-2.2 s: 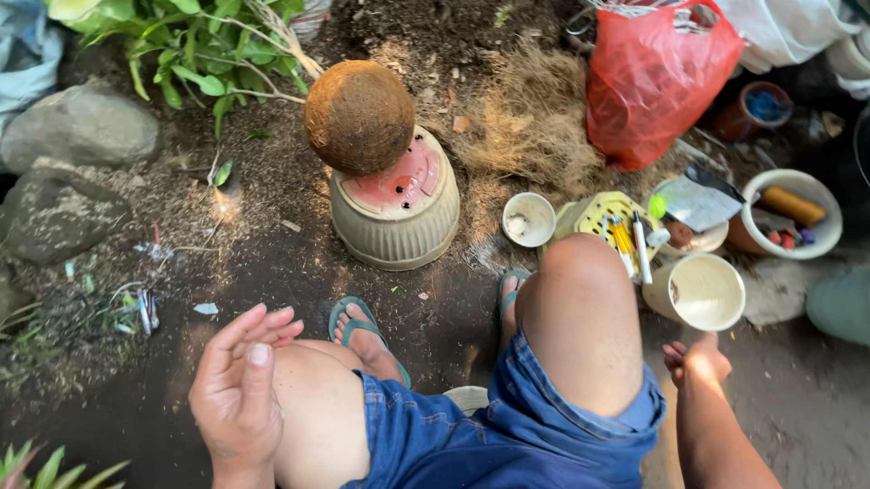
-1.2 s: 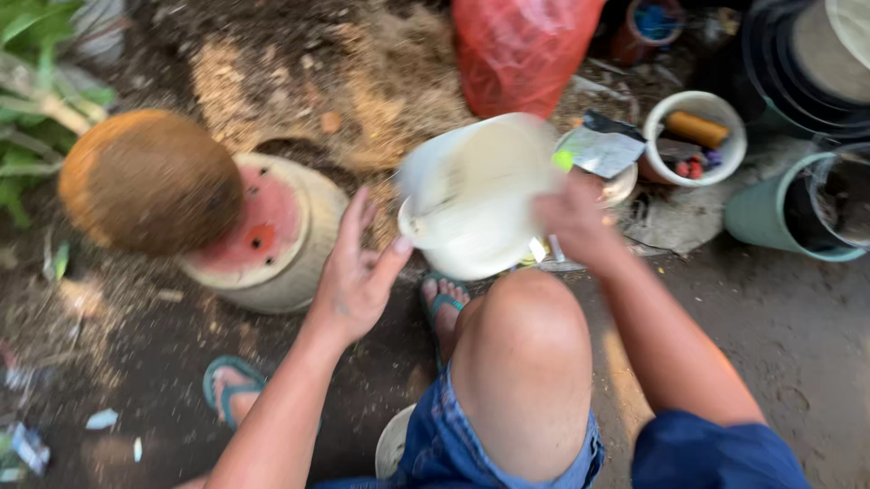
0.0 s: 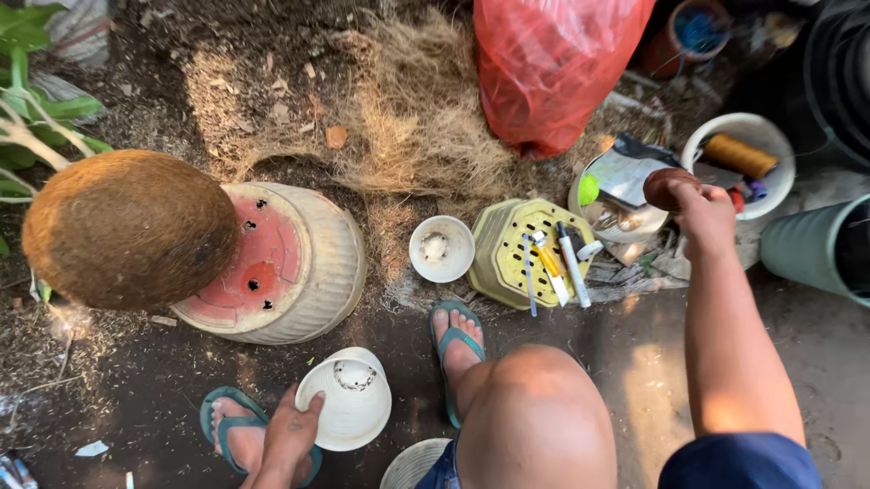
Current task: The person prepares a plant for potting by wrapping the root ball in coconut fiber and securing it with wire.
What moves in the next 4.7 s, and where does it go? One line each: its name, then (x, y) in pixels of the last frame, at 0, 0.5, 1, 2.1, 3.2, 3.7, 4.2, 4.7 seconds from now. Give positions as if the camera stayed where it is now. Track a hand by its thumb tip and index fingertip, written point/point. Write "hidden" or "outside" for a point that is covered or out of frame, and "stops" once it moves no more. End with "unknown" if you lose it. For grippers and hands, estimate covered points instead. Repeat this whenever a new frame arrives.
white plastic pot: (345, 399) (341, 393) outside stops
ball of brown twine: (667, 189) (658, 166) (268, 368) (177, 432) outside outside outside (226, 425)
left hand: (319, 394)/(304, 384) (311, 385)/(287, 388) outside outside/(60, 484) outside outside outside outside
right hand: (677, 179)/(684, 185) (773, 155)/(644, 173) (223, 352)/(198, 401) (287, 321)/(285, 297) outside (543, 393)/(563, 389) (258, 460)/(230, 384) (210, 430)/(203, 394)

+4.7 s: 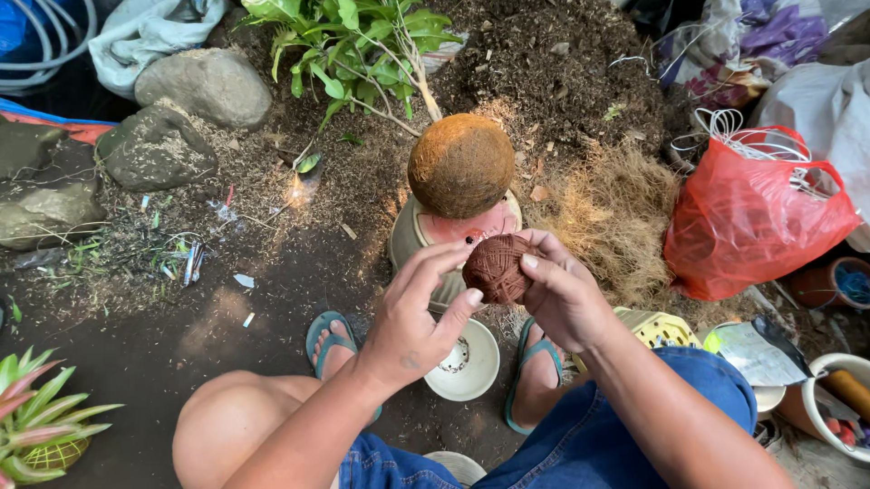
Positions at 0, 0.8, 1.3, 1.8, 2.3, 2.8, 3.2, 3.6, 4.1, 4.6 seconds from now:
ball of brown twine: (502, 269) (508, 270) (510, 285) (514, 272) (518, 271) (517, 260) (490, 297) (470, 282) stops
left hand: (475, 295)/(464, 254) (478, 292)/(475, 279) (483, 311)/(477, 298) (481, 297)/(483, 287) (487, 293)/(477, 279) (487, 299)/(480, 290) (479, 273)/(481, 246) (479, 277)/(472, 245) (478, 285)/(473, 250) (476, 285)/(464, 255)
right hand: (529, 257)/(510, 240) (515, 280)/(515, 239) (510, 313)/(513, 256) (513, 281)/(522, 243) (531, 284)/(535, 239) (528, 273)/(533, 227) (509, 291)/(487, 253) (491, 311)/(501, 296) (499, 312)/(504, 304) (491, 321)/(497, 308)

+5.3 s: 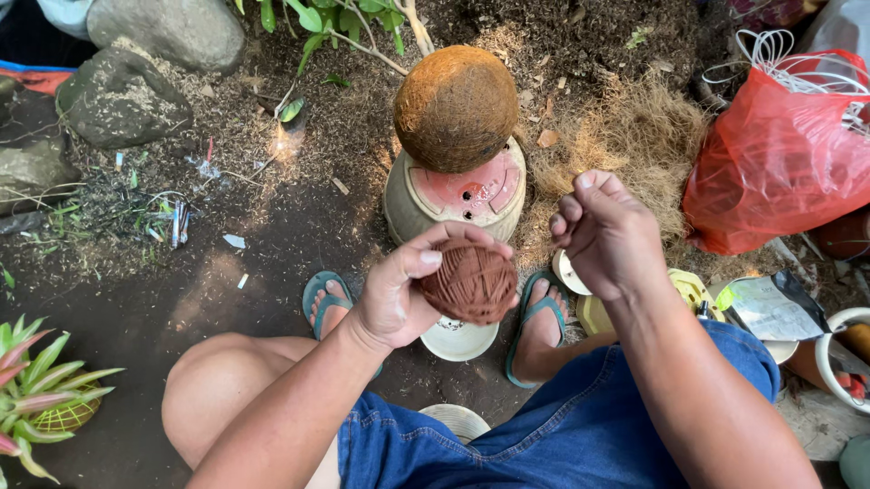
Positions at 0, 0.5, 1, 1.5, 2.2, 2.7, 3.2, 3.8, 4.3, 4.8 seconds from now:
ball of brown twine: (469, 283) (475, 289) hidden hidden (453, 296) stops
leafy plant with fiber-wrapped root ball: (455, 109) (455, 109) (455, 109) (455, 109) (455, 109) (455, 109) (455, 109) (462, 118) (462, 147) (474, 166)
left hand: (430, 255)/(484, 242) (488, 309)/(482, 269) (475, 289)/(472, 274) (479, 314)/(475, 322) (491, 305)/(479, 250) (469, 269)/(472, 266) (371, 155)/(384, 162) (427, 35)/(416, 65) (444, 86)/(434, 90) (473, 113)/(459, 92)
right hand: (587, 178)/(584, 186) (628, 156)/(624, 163) (551, 195)/(549, 196) (713, 143)/(700, 164) (561, 197)/(561, 197) (506, 259)/(500, 251) (578, 185)/(569, 184) (542, 81)/(530, 78) (537, 136)/(531, 135) (514, 93)/(509, 100)

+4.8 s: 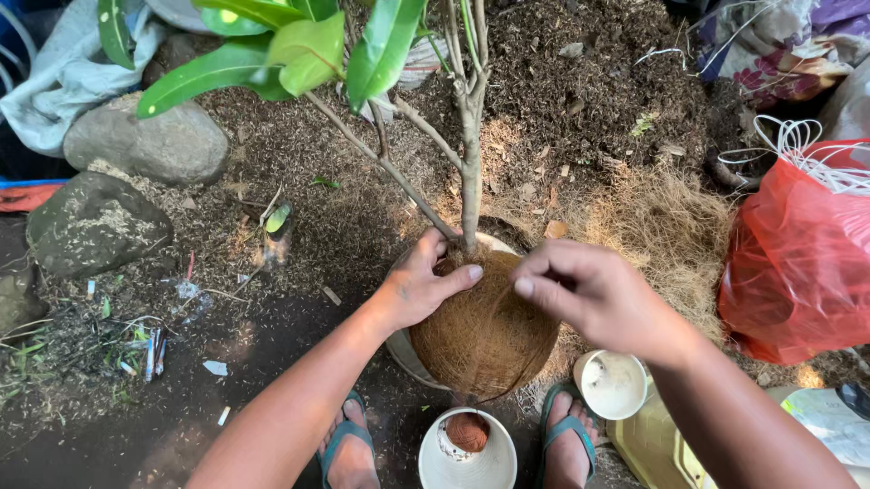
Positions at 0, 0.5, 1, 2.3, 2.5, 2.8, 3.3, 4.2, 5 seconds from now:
leafy plant with fiber-wrapped root ball: (483, 323) (484, 317) (488, 321) (481, 305) (482, 295) (461, 269) (450, 261) (466, 273) (482, 291)
left hand: (477, 272)/(460, 234) (480, 288)/(459, 228) (483, 294)/(467, 228) (480, 260)/(460, 221) (471, 245)/(470, 236) (417, 210)/(431, 207) (401, 208)/(420, 214) (420, 215)/(439, 219) (477, 246)/(443, 218)
right hand: (524, 292)/(518, 292) (516, 233)/(510, 238) (504, 238)/(500, 242) (527, 279)/(523, 283) (530, 309)/(526, 305) (519, 335)/(512, 314) (496, 363)/(492, 357) (483, 415)/(473, 401) (555, 391)/(544, 371)

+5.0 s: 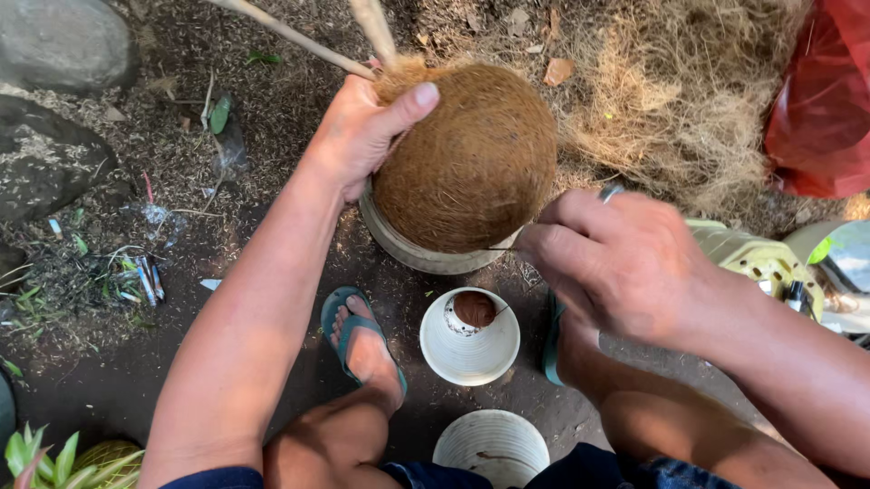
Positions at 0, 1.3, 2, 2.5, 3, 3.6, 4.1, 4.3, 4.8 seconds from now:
leafy plant with fiber-wrapped root ball: (464, 158) (458, 193) (462, 200) (473, 205) (476, 205) (465, 203) (491, 167) (489, 157) (490, 160)
left hand: (437, 96)/(400, 63) (477, 154)/(432, 62) (469, 170)/(418, 115) (449, 189)/(452, 184) (462, 161)/(463, 140) (477, 146)/(441, 77) (508, 92)/(463, 60) (501, 71)/(498, 76) (499, 74)/(492, 79)
right hand: (548, 273)/(532, 252) (518, 177)/(515, 164) (494, 192)/(491, 178) (504, 164)/(511, 152) (494, 171)/(497, 160) (495, 176)/(500, 162) (515, 283)/(519, 281) (486, 394)/(492, 389) (508, 475)/(500, 466)

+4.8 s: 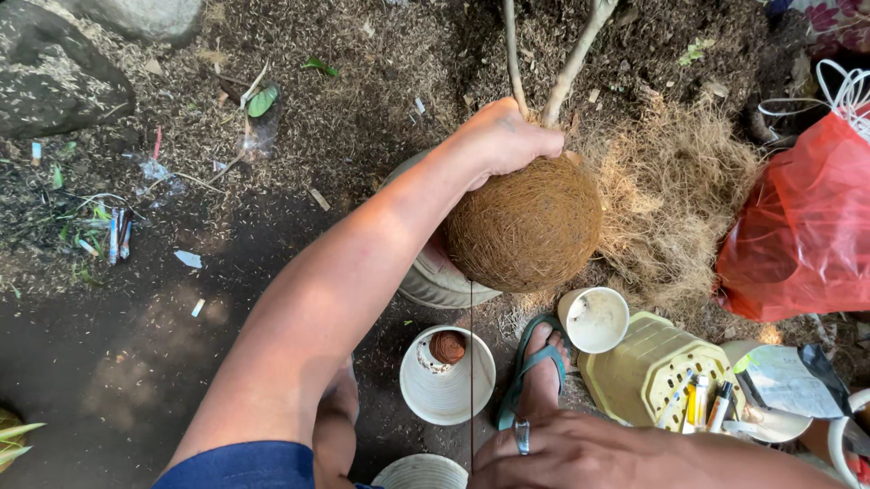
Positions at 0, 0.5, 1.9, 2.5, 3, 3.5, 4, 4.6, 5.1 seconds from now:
leafy plant with fiber-wrapped root ball: (522, 219) (517, 235) (553, 216) (552, 219) (536, 225) (512, 263) (535, 269) (547, 276) (529, 275)
left hand: (556, 154)/(543, 155) (556, 179)/(527, 137) (590, 157)/(586, 146) (593, 160)/(582, 148) (576, 164)/(564, 155) (551, 235)/(546, 170) (553, 238)/(533, 170) (542, 244)/(510, 178) (513, 250)/(502, 237)
right hand: outside (640, 240)/(633, 246) (776, 200)/(755, 214) (562, 410)/(548, 405) (534, 463)/(517, 461) (591, 218)/(590, 214) (573, 220)/(580, 212) (569, 232)/(568, 220) (565, 224)/(565, 211)

